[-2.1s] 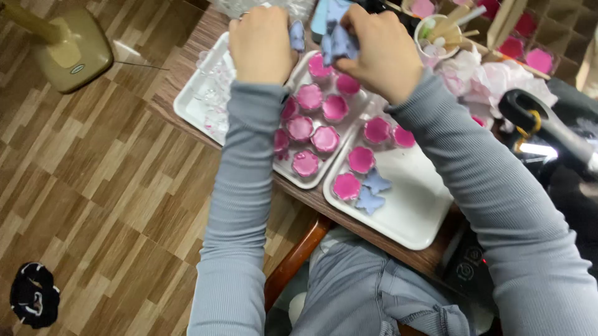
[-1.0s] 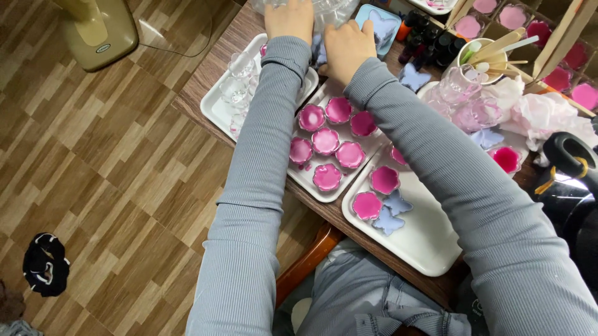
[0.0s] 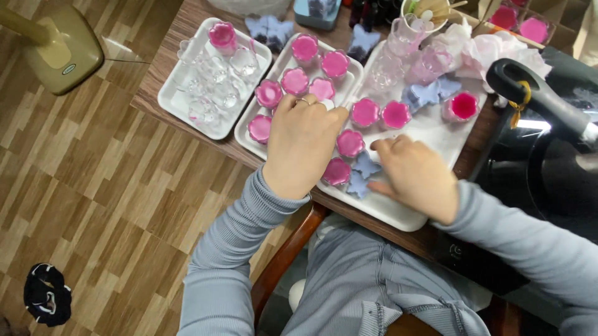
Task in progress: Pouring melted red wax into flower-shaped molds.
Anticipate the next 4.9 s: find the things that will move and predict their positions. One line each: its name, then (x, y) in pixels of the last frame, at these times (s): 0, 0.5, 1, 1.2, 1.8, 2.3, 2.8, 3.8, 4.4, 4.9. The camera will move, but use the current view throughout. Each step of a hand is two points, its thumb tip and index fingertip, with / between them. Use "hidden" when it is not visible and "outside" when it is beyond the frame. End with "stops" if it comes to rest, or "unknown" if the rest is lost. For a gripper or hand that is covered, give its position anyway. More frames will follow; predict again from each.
pair of blue butterfly candles: (362, 175) (362, 175) (376, 175) (379, 173) (395, 165) (366, 55) (344, 26) (315, 6) stops
left hand: (336, 125)/(333, 128) (334, 154)/(334, 129) (343, 160)/(341, 134) (346, 159)/(344, 136) (325, 49)/(311, 14) (318, 7)/outside outside outside outside outside
right hand: (371, 184)/(381, 150) (372, 195)/(377, 152) (374, 195)/(375, 151) (376, 197)/(372, 162) (391, 181)/(384, 146) (355, 81)/(361, 33) (339, 45)/(348, 1) (310, 30)/outside (313, 32)/outside (308, 32)/outside

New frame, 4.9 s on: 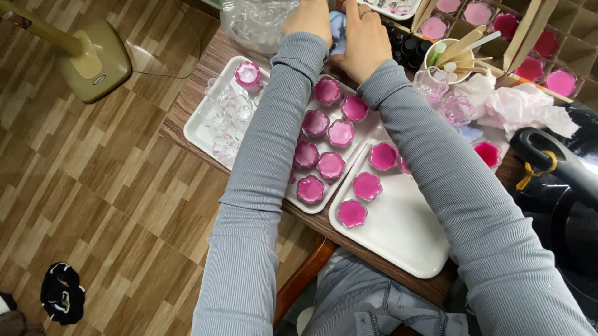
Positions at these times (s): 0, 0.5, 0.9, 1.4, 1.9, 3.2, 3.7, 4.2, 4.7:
light pink flower mold: (477, 13) (477, 13) (477, 13) (477, 13) (477, 13) (477, 18) outside (469, 121) (450, 159)
left hand: (320, 23)/(318, 7) (330, 15)/(324, 17) (384, 77)/(397, 46) (469, 57)/(482, 29) outside (438, 15)/(437, 11) (484, 25)/outside (416, 70)/(440, 37) (419, 66)/(430, 34)
right hand: (327, 60)/(347, 3) (347, 42)/(356, 14) (465, 103)/(473, 75) (554, 84)/(555, 58) (500, 11)/outside (482, 32)/(478, 4) (487, 7)/outside (465, 141)/(498, 100) (428, 189)/(427, 178)

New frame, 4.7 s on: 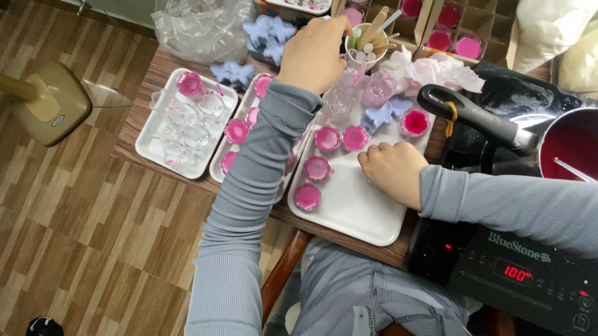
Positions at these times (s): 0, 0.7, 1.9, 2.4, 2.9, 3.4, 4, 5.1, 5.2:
light pink flower mold: (382, 128) (382, 155) stops
light pink flower mold: outside outside outside outside outside outside outside (380, 189) (379, 189)
light pink flower mold: outside outside hidden hidden hidden outside outside (359, 182) (360, 181)
left hand: (343, 61)/(344, 32) outside outside outside outside (372, 11)/outside outside (348, 191)/(353, 168) (350, 187)/(355, 166)
right hand: (377, 170)/(374, 161) (391, 55)/(391, 32) outside outside outside outside outside (392, 204)/(375, 172) (391, 202)/(377, 174)

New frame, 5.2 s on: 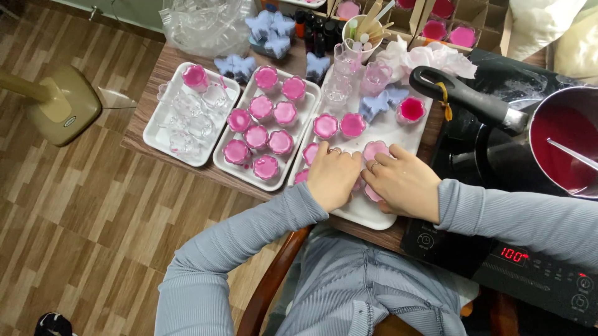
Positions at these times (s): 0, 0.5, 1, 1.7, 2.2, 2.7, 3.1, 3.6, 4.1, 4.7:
light pink flower mold: (348, 10) (348, 10) (348, 10) (347, 5) (348, 8) (350, 5) outside (359, 70) (406, 195) (499, 199)
left hand: (345, 189)/(350, 168) (341, 125)/(343, 107) outside outside outside outside (352, 6)/outside (364, 96)/(351, 58) (398, 204)/(393, 165) (477, 222)/(468, 178)
right hand: (385, 203)/(371, 176) (376, 161)/(372, 131) outside (355, 28)/(359, 12) (354, 32)/(349, 15) (361, 34)/(352, 12) outside (363, 98)/(365, 46) (399, 208)/(411, 171) (548, 222)/(564, 209)

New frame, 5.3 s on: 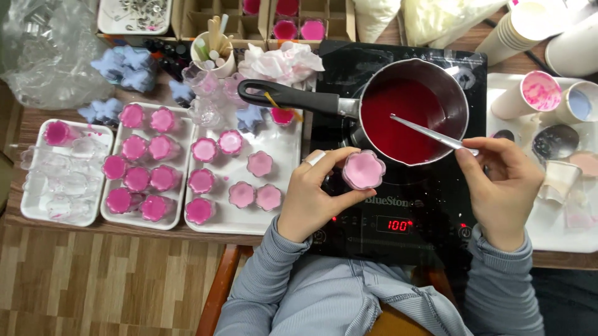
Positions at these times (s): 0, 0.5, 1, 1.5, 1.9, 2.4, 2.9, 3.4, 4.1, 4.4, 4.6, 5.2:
light pink flower mold: (363, 170) (365, 166) (363, 162) (359, 159) (362, 162) (355, 163) (354, 166) (363, 166) (373, 153) (388, 129) (393, 120) (385, 119)
long metal spoon: (434, 134) (441, 136) (438, 137) (429, 135) (432, 136) (435, 126) (427, 126) (421, 131) (461, 125) (493, 114) (486, 120) (480, 148)
left hand: (372, 194)/(357, 151) (374, 188)/(359, 146) (373, 184)/(357, 141) (370, 180)/(352, 137) (372, 181)/(355, 140) (366, 182)/(349, 142) (364, 186)/(349, 146) (371, 187)/(354, 148) (381, 175)/(361, 134) (395, 152)/(373, 110) (403, 142)/(381, 101) (397, 141)/(374, 99)
right hand: (463, 152)/(470, 146) (484, 140)/(486, 138) (495, 134)/(487, 134) (496, 138)/(490, 140) (501, 136)/(493, 139) (470, 134)/(477, 128) (465, 133)/(459, 122) (491, 135)/(480, 133) (548, 142)/(535, 147) (582, 149)/(562, 153) (586, 156)/(562, 157) (566, 200)/(545, 197)

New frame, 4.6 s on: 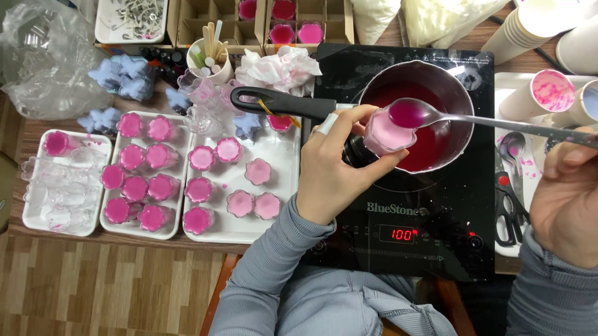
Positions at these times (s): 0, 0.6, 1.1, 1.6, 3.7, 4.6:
light pink flower mold: (391, 132) (382, 130) (360, 130) (358, 133) (392, 125) (383, 117)
long metal spoon: (495, 122) (489, 151) (465, 130) (438, 138) (506, 125) (447, 137)
left hand: (402, 154)/(376, 113) (396, 153)/(370, 110) (374, 152)/(344, 111) (371, 154)/(341, 112) (405, 149)/(379, 109) (397, 144)/(367, 100)
right hand: outside/(578, 163) (585, 208)/(561, 205) (535, 138)/(521, 140) (505, 137)/(491, 141) outside/(592, 184) (511, 128)/(497, 134)

